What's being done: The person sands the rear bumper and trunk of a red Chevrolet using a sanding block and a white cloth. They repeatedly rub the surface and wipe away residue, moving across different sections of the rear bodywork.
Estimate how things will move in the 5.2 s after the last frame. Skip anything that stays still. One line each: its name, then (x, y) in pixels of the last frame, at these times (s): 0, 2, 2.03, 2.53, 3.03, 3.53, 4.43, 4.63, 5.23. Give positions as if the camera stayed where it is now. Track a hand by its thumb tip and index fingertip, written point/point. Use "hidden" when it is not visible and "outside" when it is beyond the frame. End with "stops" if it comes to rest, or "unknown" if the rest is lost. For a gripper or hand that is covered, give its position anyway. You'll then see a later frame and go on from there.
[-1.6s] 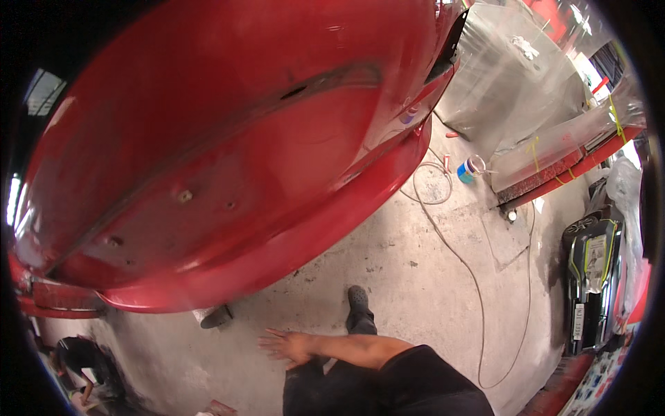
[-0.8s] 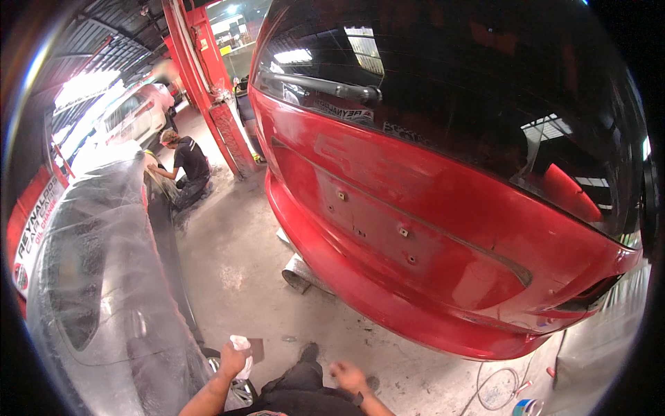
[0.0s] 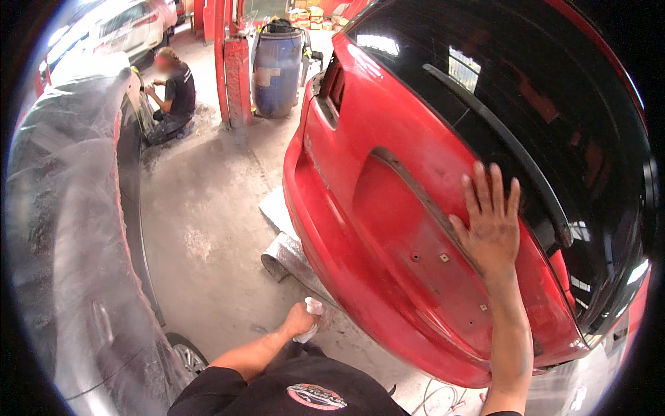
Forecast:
white cloth: (311, 315) (260, 190) (260, 184) (288, 147) (301, 142) stops
flat brown sanding block: (319, 318) (276, 195) (275, 189) (300, 158) (313, 148) stops
left hand: (321, 318)/(315, 313) (269, 196)/(269, 194) (268, 191)/(269, 189) (294, 155)/(297, 151) (307, 150)/(307, 148) stops
right hand: (454, 218)/(468, 177) (280, 224)/(291, 225) (278, 221)/(291, 220) (276, 174)/(288, 159) (295, 169)/(305, 156) (293, 171)/(304, 157) (312, 162)/(312, 166) stops

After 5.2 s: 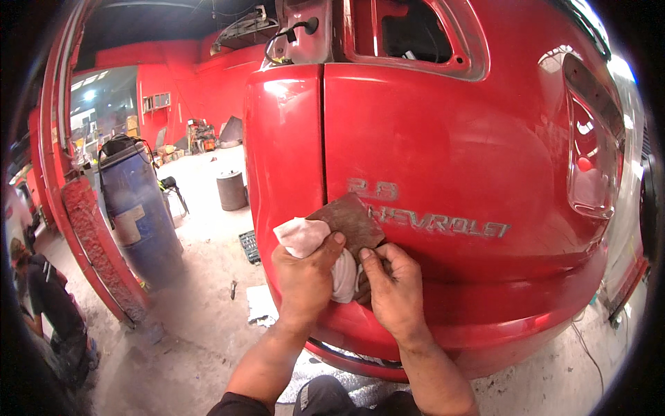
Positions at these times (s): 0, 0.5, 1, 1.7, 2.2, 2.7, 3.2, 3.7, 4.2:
white cloth: (309, 242) (313, 237) (316, 235) (321, 232) (334, 232) (330, 231) (333, 219) (334, 224) (340, 217)
flat brown sanding block: (348, 224) (353, 220) (359, 218) (363, 212) (376, 209) (373, 206) (374, 206) (376, 209) (379, 211)
left hand: (339, 235)/(333, 240) (342, 231)/(336, 236) (346, 231)/(340, 237) (351, 228)/(344, 233) (360, 230)/(353, 236) (363, 223)/(355, 230) (362, 222)/(356, 225) stops
right hand: (366, 252)/(364, 261) (368, 249)/(366, 263) (373, 248)/(369, 259) (378, 245)/(376, 260) (388, 244)/(384, 258) (391, 240)/(387, 256) (390, 241)/(383, 258) (391, 247)/(386, 262) (386, 247)/(381, 266)

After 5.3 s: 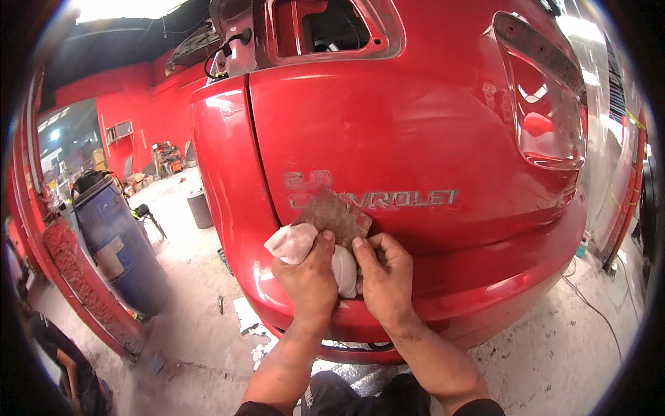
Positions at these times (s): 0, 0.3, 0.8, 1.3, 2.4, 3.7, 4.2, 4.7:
white cloth: (297, 246) (298, 256) (303, 249) (318, 246) (320, 259) (340, 257) (351, 250) (368, 251)
flat brown sanding block: (334, 218) (332, 230) (340, 223) (354, 221) (348, 230) (370, 224) (381, 218) (397, 219)
left hand: (328, 232)/(325, 242) (328, 233)/(323, 243) (336, 232)/(332, 244) (350, 230)/(344, 238) (345, 242)/(338, 245) (367, 230)/(366, 243) (378, 229)/(377, 243) (394, 226)/(393, 234)
right hand: (362, 237)/(360, 253) (358, 241)/(358, 256) (367, 239)/(365, 257) (379, 237)/(377, 251) (370, 241)/(371, 251) (391, 228)/(395, 245) (405, 224)/(407, 244) (421, 218)/(419, 236)

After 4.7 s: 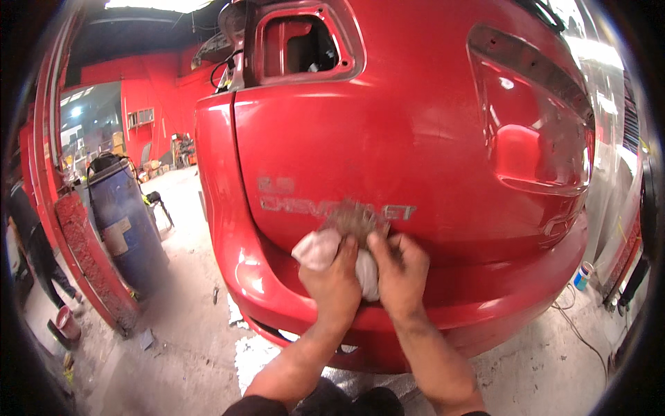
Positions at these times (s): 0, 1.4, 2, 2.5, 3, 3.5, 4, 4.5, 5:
white cloth: (321, 252) (340, 239) (358, 231) (353, 240) (348, 240) (294, 239) (329, 235) (332, 237) (344, 233)
flat brown sanding block: (353, 226) (375, 215) (394, 205) (387, 212) (382, 219) (327, 224) (365, 223) (368, 220) (379, 212)
left hand: (349, 232)/(347, 239) (369, 236)/(367, 246) (385, 223)/(383, 234) (381, 232)/(379, 243) (377, 232)/(373, 242) (319, 234)/(311, 233) (357, 233)/(351, 237) (365, 233)/(356, 236) (373, 227)/(365, 231)
right hand: (377, 228)/(377, 246) (395, 231)/(393, 249) (409, 221)/(407, 239) (407, 225)/(406, 244) (401, 228)/(398, 246) (344, 239)/(343, 258) (420, 258)/(428, 255) (381, 287)/(384, 251) (384, 291)/(389, 250)

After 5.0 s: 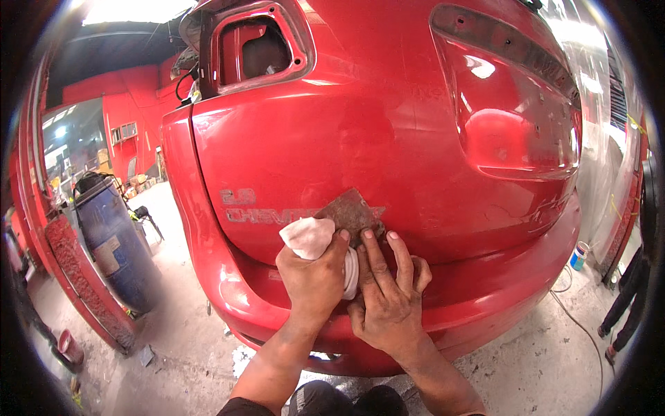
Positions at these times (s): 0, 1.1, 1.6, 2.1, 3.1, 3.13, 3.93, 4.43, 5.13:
white cloth: (313, 242) (150, 334) (231, 242) (222, 281) (258, 188) (264, 192) (273, 187) (280, 178) (279, 182)
flat brown sanding block: (349, 217) hidden (260, 229) (221, 246) (280, 211) (285, 215) (293, 209) (300, 203) (300, 206)
left hand: (343, 234)/(334, 239) (141, 319)/(132, 313) (253, 237)/(247, 237) (214, 257)/(216, 237) (270, 219)/(262, 202) (271, 219)/(262, 202) (276, 213)/(266, 196) (281, 209)/(276, 191) (282, 211)/(274, 193)
right hand: (362, 298)/(363, 256) (332, 263)/(323, 212) (453, 267)/(471, 249) (390, 305)/(401, 284) (214, 290)/(245, 245) (213, 288)/(246, 243) (211, 279)/(253, 233) (211, 274)/(264, 227) (213, 274)/(272, 227)

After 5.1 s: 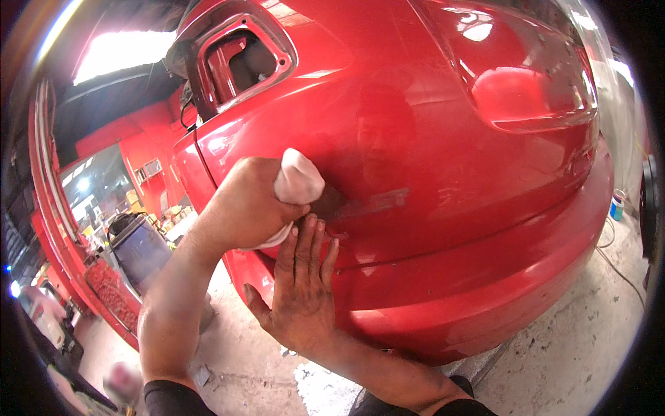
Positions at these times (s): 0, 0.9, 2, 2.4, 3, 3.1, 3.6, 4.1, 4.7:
white cloth: (297, 182) (333, 201) (224, 363) (187, 410) (243, 366) (247, 365) outside (252, 393) (282, 287)
flat brown sanding block: (323, 203) (374, 204) (218, 342) (173, 392) (249, 354) (256, 352) (266, 411) (265, 386) (278, 256)
left hand: (306, 211)/(295, 195) (356, 216)/(345, 211) (215, 352)/(202, 330) (171, 397)/(178, 395) (244, 362)/(243, 361) (251, 359)/(250, 361) (260, 407)/(259, 403) (263, 389)/(266, 385) (285, 268)/(279, 271)
right hand: (249, 285)/(299, 229) (304, 299)/(369, 232) (448, 268)/(507, 231) (261, 360)/(254, 313) (381, 388)/(405, 369) (318, 389)/(328, 357) (227, 369)/(228, 371) (235, 331)/(207, 300) (340, 282)/(349, 255)

